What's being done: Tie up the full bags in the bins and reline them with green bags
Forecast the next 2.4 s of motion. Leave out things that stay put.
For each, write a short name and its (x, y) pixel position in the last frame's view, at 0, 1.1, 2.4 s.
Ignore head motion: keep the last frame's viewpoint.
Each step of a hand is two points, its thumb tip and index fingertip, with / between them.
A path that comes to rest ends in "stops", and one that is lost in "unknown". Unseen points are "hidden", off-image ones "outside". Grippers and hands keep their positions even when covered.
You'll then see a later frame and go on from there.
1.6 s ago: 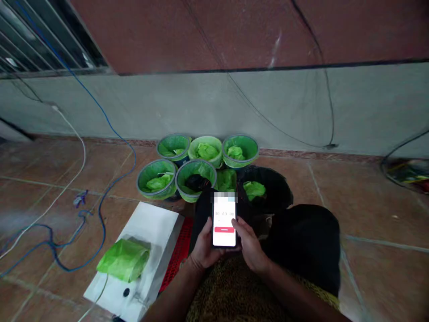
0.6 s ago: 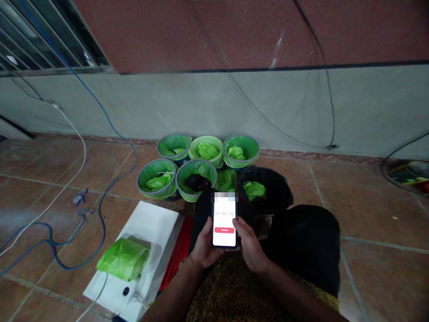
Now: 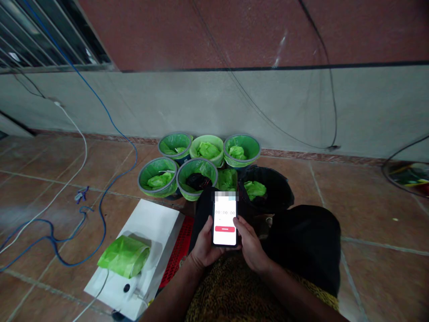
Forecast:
smartphone: (225, 219) (171, 218) (162, 221)
left hand: (212, 217)/(232, 218) (160, 222)/(177, 211) (156, 223)/(169, 216)
right hand: (233, 219)/(228, 217) (187, 223)/(188, 220) (177, 218)/(175, 227)

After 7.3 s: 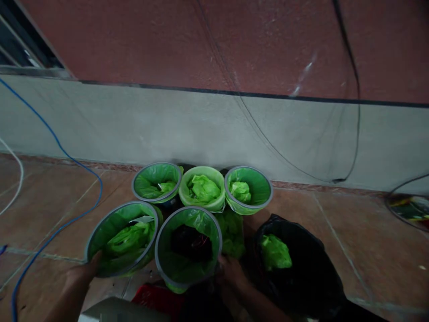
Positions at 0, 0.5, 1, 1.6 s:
gray-rimmed bin with black trash: (189, 247) (197, 243) stops
gray-rimmed bin with green trash: (248, 189) (250, 184) (254, 183) (258, 182)
right hand: (219, 253)/(217, 262) (253, 195)/(252, 198) unknown

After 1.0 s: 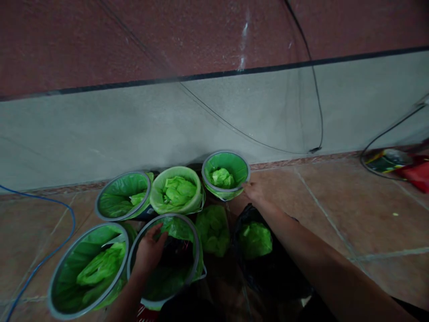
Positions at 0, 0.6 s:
left hand: (166, 233)/(164, 227) (199, 239)/(201, 228)

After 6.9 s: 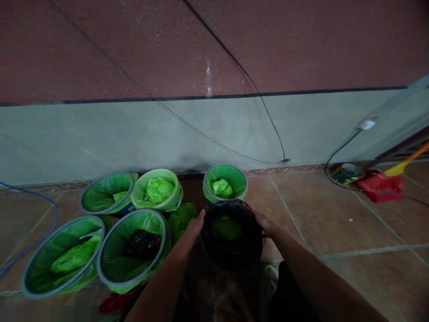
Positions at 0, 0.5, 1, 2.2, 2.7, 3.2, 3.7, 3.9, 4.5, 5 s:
black trash bag with red drawstring: (230, 234) (230, 233) (232, 233) (234, 232) (235, 231) (234, 246) (234, 242) (235, 246) (233, 238) (232, 232)

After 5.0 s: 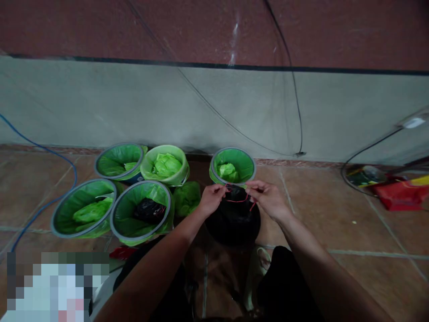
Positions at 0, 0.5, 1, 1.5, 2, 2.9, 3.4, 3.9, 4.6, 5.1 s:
black trash bag with red drawstring: (234, 211) (238, 222) stops
left hand: (228, 189)/(229, 194) (243, 215)/(248, 216) (240, 198)/(237, 209) (234, 197)/(236, 203) (227, 194)/(229, 202) (233, 204)/(239, 207) (234, 202)/(238, 206) (232, 200)/(233, 203) (221, 202)/(221, 204) (235, 203)/(234, 207)
right hand: (245, 190)/(245, 185) (238, 196)/(233, 190) (234, 201)/(233, 206) (242, 200)/(240, 197) (251, 196)/(252, 203) (236, 202)/(231, 206) (237, 200)/(233, 202) (255, 182)/(253, 182) (260, 200)/(260, 205) (238, 201)/(241, 207)

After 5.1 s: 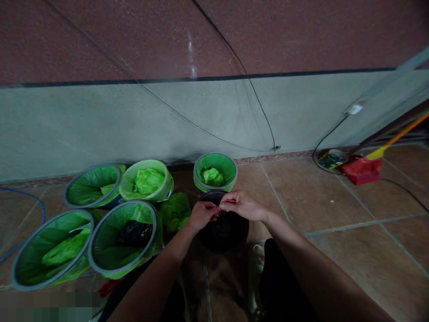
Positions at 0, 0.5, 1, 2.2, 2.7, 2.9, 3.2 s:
left hand: (220, 209)/(219, 213) (220, 208)/(222, 218) (213, 206)/(216, 212) (208, 201)/(209, 206) (212, 199)/(212, 204) (206, 201)/(207, 200) (214, 212)/(217, 208)
right hand: (219, 207)/(223, 213) (216, 204)/(211, 196) (219, 213)/(213, 209) (214, 208)/(209, 212) (214, 219)/(214, 218) unknown

